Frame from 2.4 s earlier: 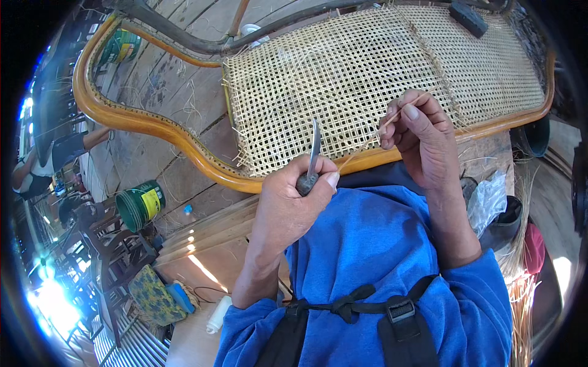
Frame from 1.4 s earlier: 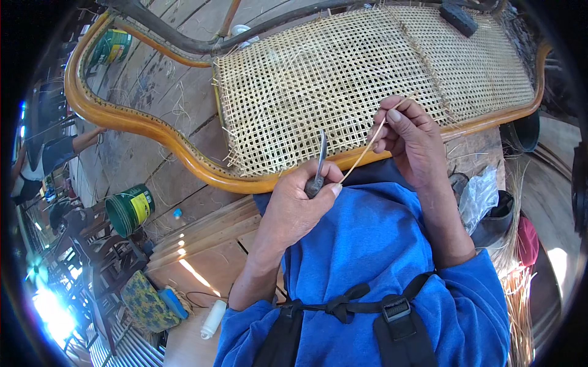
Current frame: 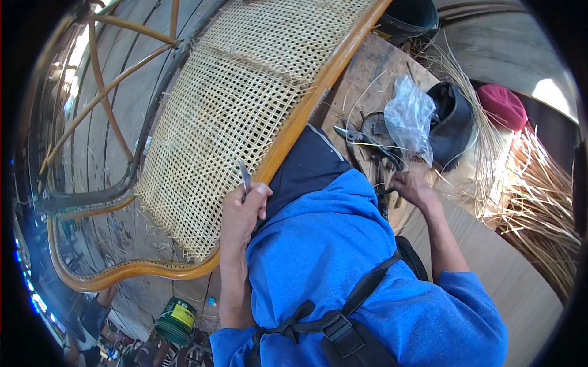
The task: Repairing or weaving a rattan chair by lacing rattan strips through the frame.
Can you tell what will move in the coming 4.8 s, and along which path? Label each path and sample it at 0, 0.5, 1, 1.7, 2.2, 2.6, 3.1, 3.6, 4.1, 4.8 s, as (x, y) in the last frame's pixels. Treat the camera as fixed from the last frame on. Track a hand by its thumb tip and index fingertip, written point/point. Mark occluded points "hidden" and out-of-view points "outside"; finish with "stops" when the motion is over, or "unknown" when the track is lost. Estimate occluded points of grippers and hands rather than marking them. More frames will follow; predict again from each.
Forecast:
knife with dark wrapped handle: (246, 182) (272, 173) (275, 172) (247, 185) (255, 187) (244, 180) (250, 176) (243, 172) (248, 170) (228, 197)
metal pruning shears: (366, 143) (366, 143) (366, 143) (366, 143) (366, 143) (366, 143) (359, 136) (355, 166) (291, 154) hidden
short rattan piece: hidden (402, 229) (408, 220) (262, 207) (258, 182) (266, 186) (270, 174) (243, 166) (249, 165) hidden
left hand: (262, 185)/(268, 194) (286, 181)/(288, 187) (287, 180)/(290, 186) (263, 190)/(275, 192) (267, 193)/(268, 189) (259, 177)/(262, 176) (266, 169)/(268, 168) (254, 156)/(258, 154) (258, 155)/(264, 152) (230, 198)/(235, 195)
right hand: (393, 182)/(398, 182) (419, 194)/(420, 199) (414, 194)/(413, 196) (277, 168)/(275, 167) (268, 168)/(266, 163) (372, 141)/(369, 140) (359, 154)/(360, 148) (351, 186)/(342, 168) (285, 175)/(286, 161) (223, 176)/(209, 170)

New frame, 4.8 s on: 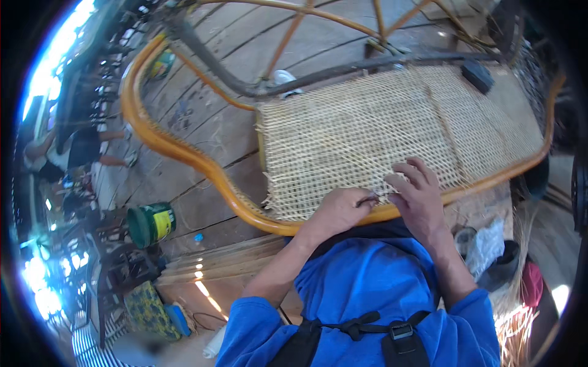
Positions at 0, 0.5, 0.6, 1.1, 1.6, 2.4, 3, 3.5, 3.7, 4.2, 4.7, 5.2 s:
knife with dark wrapped handle: (367, 199) (307, 153) (304, 148) (270, 106) (257, 110) (257, 109) (259, 108) (261, 94) (269, 94) (233, 104) (249, 88) (244, 82)
left hand: (373, 203)/(371, 202) (304, 160)/(296, 164) (300, 155)/(294, 158) (268, 112)/(264, 119) (261, 119)/(260, 124) (262, 120)/(260, 126) (266, 117)/(263, 124) (261, 99)/(259, 106) (263, 100)/(263, 103) (260, 103)/(260, 104) (271, 96)/(271, 97) (261, 98)/(265, 98)
right hand: (395, 188)/(394, 174) (327, 156)/(329, 156) (321, 157)/(322, 156) (294, 105)/(298, 108) (288, 101)/(286, 103) (292, 99)/(291, 100) (295, 93)/(295, 93) (274, 97)/(276, 99) (285, 96)/(288, 99) (290, 98)/(292, 102) stops

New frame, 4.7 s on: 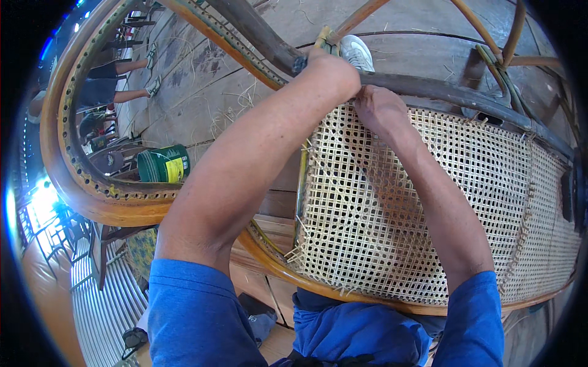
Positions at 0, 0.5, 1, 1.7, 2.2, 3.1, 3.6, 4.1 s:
knife with dark wrapped handle: (300, 64) (293, 54) hidden hidden hidden (338, 87) (322, 86) (328, 90)
left hand: (333, 90)/(332, 87) (317, 90)/(322, 86) (312, 96)/(311, 98) (315, 100)/(310, 104) (304, 94)/(294, 93) (326, 101)/(317, 96) (319, 103)/(308, 105) (323, 103)/(312, 98)
right hand: (362, 97)/(358, 99) (358, 100)/(356, 102) (352, 96)/(353, 95) (348, 94)/(347, 94) (346, 90)/(349, 93) (360, 99)/(352, 93) (329, 102)/(325, 100) (334, 99)/(336, 98)

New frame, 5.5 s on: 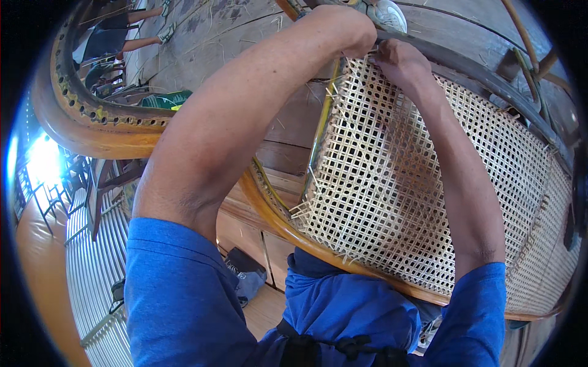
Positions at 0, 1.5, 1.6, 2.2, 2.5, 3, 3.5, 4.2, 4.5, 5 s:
knife with dark wrapped handle: hidden hidden (342, 46) (343, 42) (345, 40) (274, 38) (282, 27) (293, 11) (286, 12) (337, 47)
left hand: (354, 43)/(346, 35) (349, 51)/(323, 61) (359, 56)/(340, 70) (352, 55)/(343, 65) (350, 56)/(336, 63) (334, 47)/(332, 45) (352, 49)/(353, 45) (340, 50)/(336, 42) (333, 51)/(329, 42) (353, 61)/(335, 69)
right hand: (377, 59)/(380, 51) (401, 45)/(399, 45) (413, 46)/(409, 48) (373, 46)/(372, 46) (355, 54)/(358, 58) (371, 58)/(374, 56) (366, 59)/(365, 53) (367, 57)/(367, 48) (369, 54)/(366, 47) (405, 56)/(402, 60)

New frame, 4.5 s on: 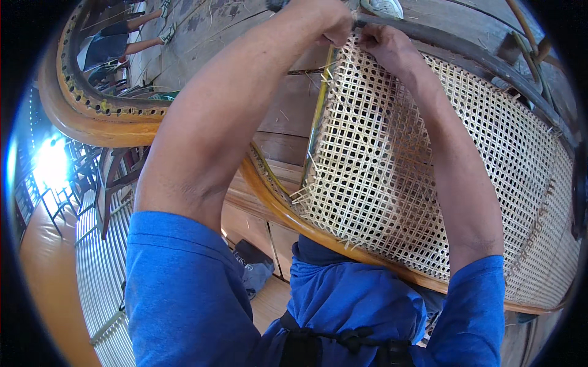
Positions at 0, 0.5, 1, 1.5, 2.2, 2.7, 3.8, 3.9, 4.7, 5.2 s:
knife with dark wrapped handle: (276, 5) (329, 34) (329, 36) (329, 37) (331, 39) (333, 36) (322, 32) (326, 34) (317, 53) (322, 52)
left hand: (324, 38)/(321, 30) (346, 47)/(328, 56) (344, 50)/(333, 57) (342, 50)/(332, 58) (336, 48)/(337, 54) (344, 47)/(338, 57) (342, 40)/(342, 43) (341, 43)/(339, 46) (330, 55)/(332, 57) (334, 56)/(335, 57)
right hand: (361, 40)/(359, 33) (396, 38)/(394, 43) (404, 46)/(405, 51) (393, 51)/(390, 38) (388, 40)/(390, 41) (385, 45)/(386, 38) (349, 42)/(346, 36) (349, 41)/(348, 37) (359, 53)/(347, 47) (356, 42)/(351, 38)

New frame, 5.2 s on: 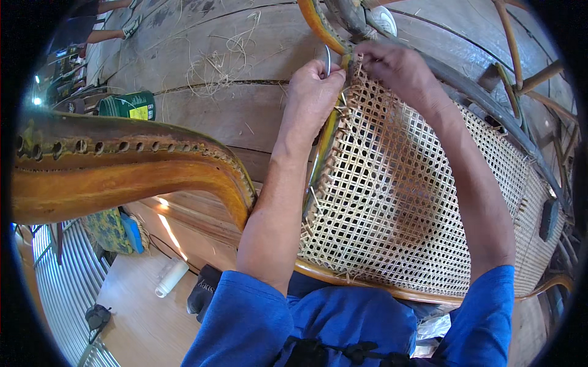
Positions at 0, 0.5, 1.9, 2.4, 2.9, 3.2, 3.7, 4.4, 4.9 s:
knife with dark wrapped handle: (326, 68) (327, 61) (323, 82) (323, 86) (323, 85) (322, 86) (317, 87) (315, 87) (352, 50)
left hand: (341, 75)/(338, 76) (352, 71)/(342, 72) (359, 65)/(344, 80) (361, 66)/(348, 80) (362, 66)/(350, 77) (360, 68)/(349, 81) (356, 65)/(349, 77) (340, 69)/(337, 75) (354, 66)/(345, 61)
right hand: (369, 65)/(364, 59) (359, 62)/(367, 65) (398, 70)/(392, 63) (401, 66)/(397, 61) (400, 73)/(397, 63) (393, 72)/(394, 63) (394, 73)/(399, 61) (406, 63)/(404, 59) (376, 84)/(374, 72)

